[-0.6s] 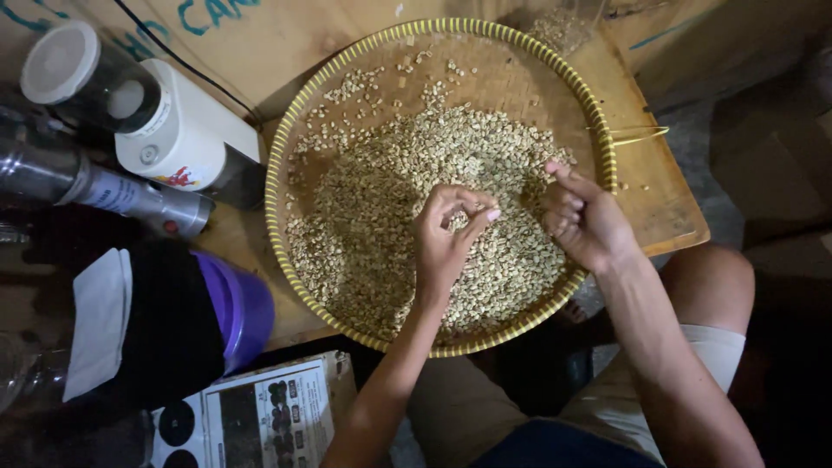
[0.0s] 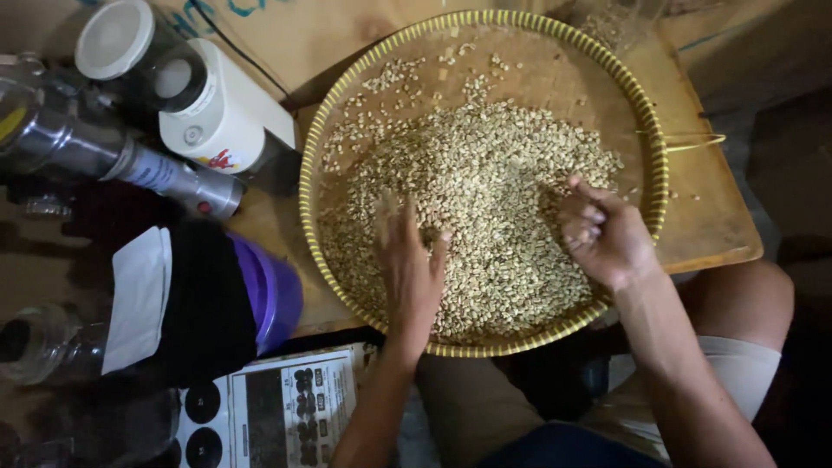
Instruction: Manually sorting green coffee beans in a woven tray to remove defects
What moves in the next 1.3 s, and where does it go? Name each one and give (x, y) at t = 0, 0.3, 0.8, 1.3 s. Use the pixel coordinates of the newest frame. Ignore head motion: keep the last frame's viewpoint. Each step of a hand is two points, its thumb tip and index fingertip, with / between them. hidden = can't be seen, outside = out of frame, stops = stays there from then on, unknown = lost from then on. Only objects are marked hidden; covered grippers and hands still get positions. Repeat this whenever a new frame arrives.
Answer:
left hand: (443, 232)/(409, 191) (535, 282)/(508, 215) (440, 214)/(437, 179) (378, 217)/(395, 200)
right hand: (585, 190)/(576, 178) (595, 190)/(588, 183) (607, 182)/(605, 171) (586, 147)/(551, 133)

